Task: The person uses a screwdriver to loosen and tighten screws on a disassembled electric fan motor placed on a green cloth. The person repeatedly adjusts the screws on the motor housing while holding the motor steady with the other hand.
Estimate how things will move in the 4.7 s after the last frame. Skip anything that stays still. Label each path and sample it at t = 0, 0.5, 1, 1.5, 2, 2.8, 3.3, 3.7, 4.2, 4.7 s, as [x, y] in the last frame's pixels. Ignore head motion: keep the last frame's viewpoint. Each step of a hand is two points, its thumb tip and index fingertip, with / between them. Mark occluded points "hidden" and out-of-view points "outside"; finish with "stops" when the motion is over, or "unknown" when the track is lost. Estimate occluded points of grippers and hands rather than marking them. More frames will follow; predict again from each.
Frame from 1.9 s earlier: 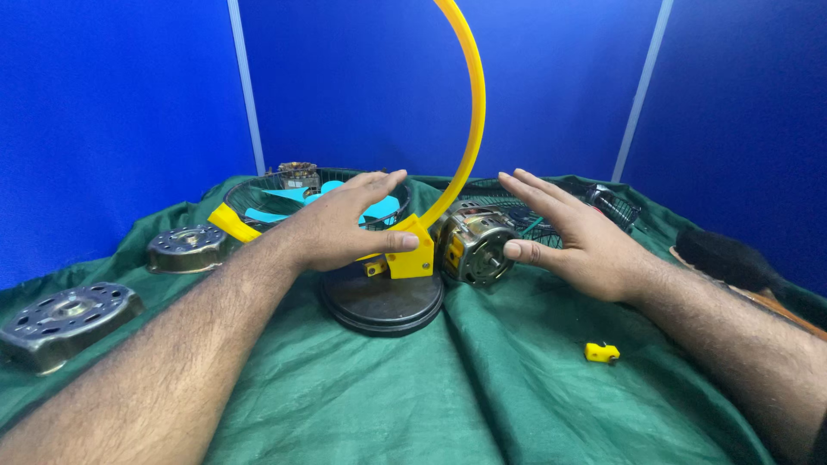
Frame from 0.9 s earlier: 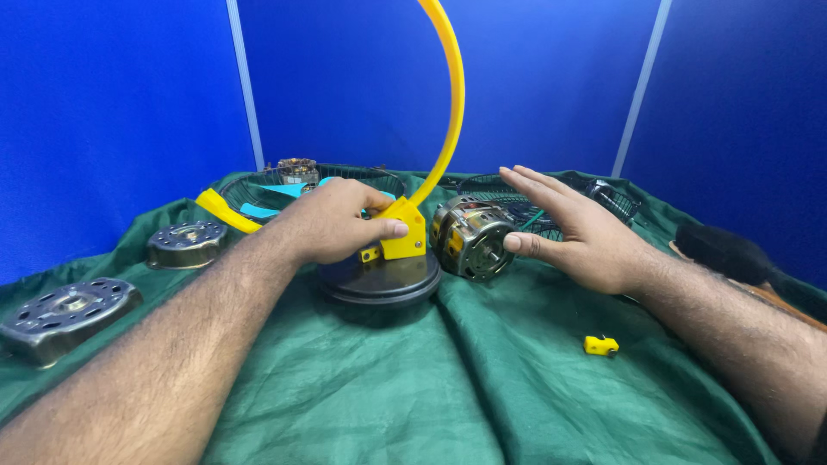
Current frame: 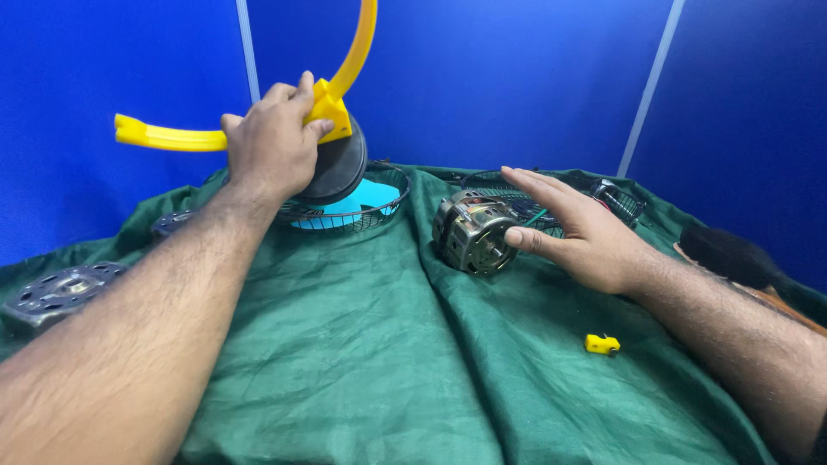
yellow fan stand with black round base: [328, 116] [339, 163] [302, 165] stops
metal fan motor with wires: [476, 232] [476, 232] [476, 232] [488, 232] [462, 225] [413, 222] [416, 227] [415, 236] stops
screwdriver with black and red handle: hidden hidden hidden hidden [658, 277] [701, 264] [631, 215] [569, 214] [530, 222] [524, 231]
left hand: [327, 123]/[310, 74] [349, 183]/[330, 148] [450, 190]/[408, 203] [494, 267]/[446, 222] [442, 260]/[447, 189] [397, 260]/[425, 190] [407, 257]/[416, 174] [402, 257]/[428, 198] [399, 228]/[395, 209] [398, 228]/[398, 214]
right hand: [510, 233]/[506, 167] [509, 239]/[504, 173] [508, 248]/[506, 176] [529, 253]/[512, 210] [653, 275]/[666, 262] [689, 258]/[678, 268] [628, 217]/[605, 212] [566, 222]/[548, 206] [529, 243]/[509, 208] [533, 228]/[514, 217]

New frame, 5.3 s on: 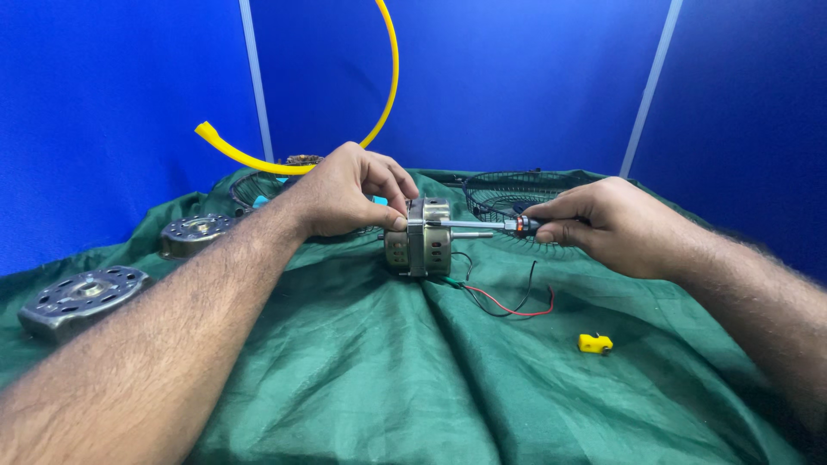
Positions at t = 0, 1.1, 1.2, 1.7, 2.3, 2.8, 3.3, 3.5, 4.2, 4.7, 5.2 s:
right hand: [529, 238]/[519, 215] [525, 252]/[529, 216] [523, 252]/[524, 220] [527, 256]/[537, 224] [528, 252]/[539, 217] [525, 234]/[529, 226] [526, 259]/[536, 232] [526, 230]/[542, 227] [527, 244]/[546, 231] [525, 238]/[544, 233] [523, 231]/[532, 233]

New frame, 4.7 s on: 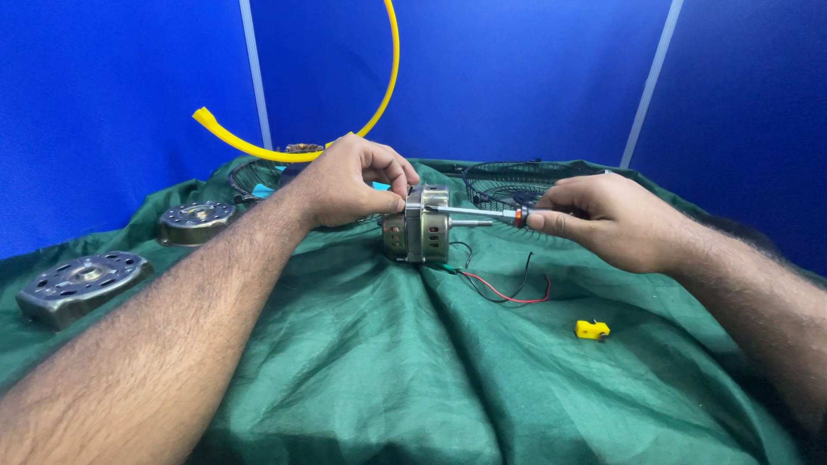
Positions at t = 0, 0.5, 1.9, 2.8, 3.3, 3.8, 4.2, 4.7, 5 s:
right hand: [524, 227]/[543, 223] [523, 221]/[531, 223] [523, 222]/[536, 221] [528, 243]/[540, 212] [535, 227]/[545, 222] [534, 225]/[541, 228] [531, 244]/[543, 223] [538, 235]/[540, 222] [532, 247]/[539, 224]

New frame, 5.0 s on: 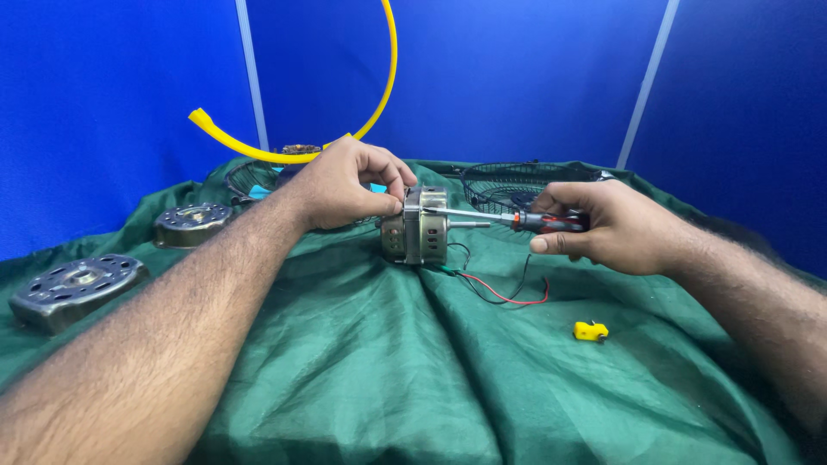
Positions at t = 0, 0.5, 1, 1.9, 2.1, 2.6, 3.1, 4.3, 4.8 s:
right hand: [528, 248]/[534, 225] [530, 242]/[534, 210] [526, 241]/[535, 220] [530, 226]/[532, 221] [533, 216]/[537, 225] [530, 223]/[535, 226] [537, 236]/[541, 222] [537, 224]/[536, 213] [538, 217]/[534, 214]

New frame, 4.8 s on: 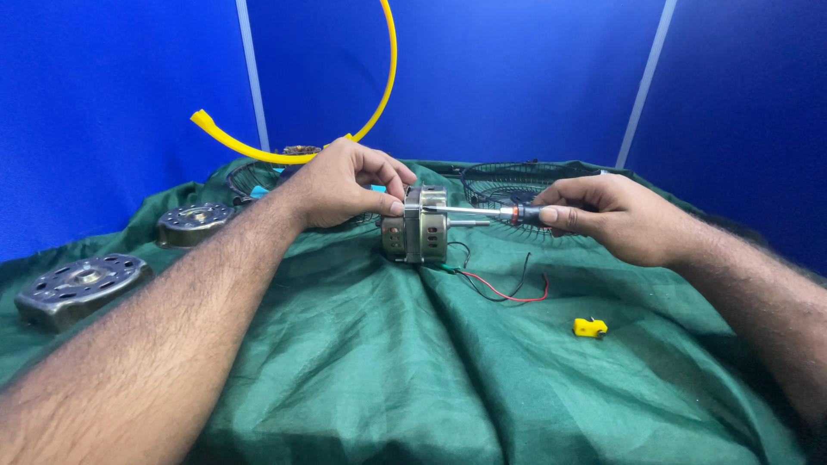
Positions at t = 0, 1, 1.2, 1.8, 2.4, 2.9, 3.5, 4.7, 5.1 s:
right hand: [537, 215]/[533, 212] [531, 238]/[536, 215] [531, 237]/[534, 219] [530, 238]/[533, 219] [537, 206]/[524, 214] [530, 237]/[532, 224] [528, 225]/[517, 210] [528, 234]/[541, 219] [527, 223]/[537, 223]

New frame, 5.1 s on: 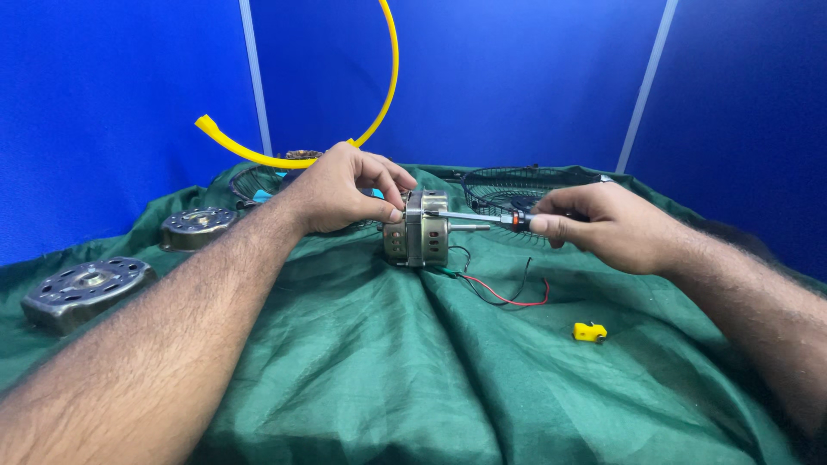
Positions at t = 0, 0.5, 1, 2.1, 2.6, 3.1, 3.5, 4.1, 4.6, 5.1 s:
right hand: [529, 228]/[539, 228] [529, 240]/[535, 219] [531, 239]/[533, 213] [525, 226]/[530, 233] [527, 247]/[533, 225] [526, 249]/[533, 220] [521, 246]/[534, 227] [522, 252]/[532, 224] stops

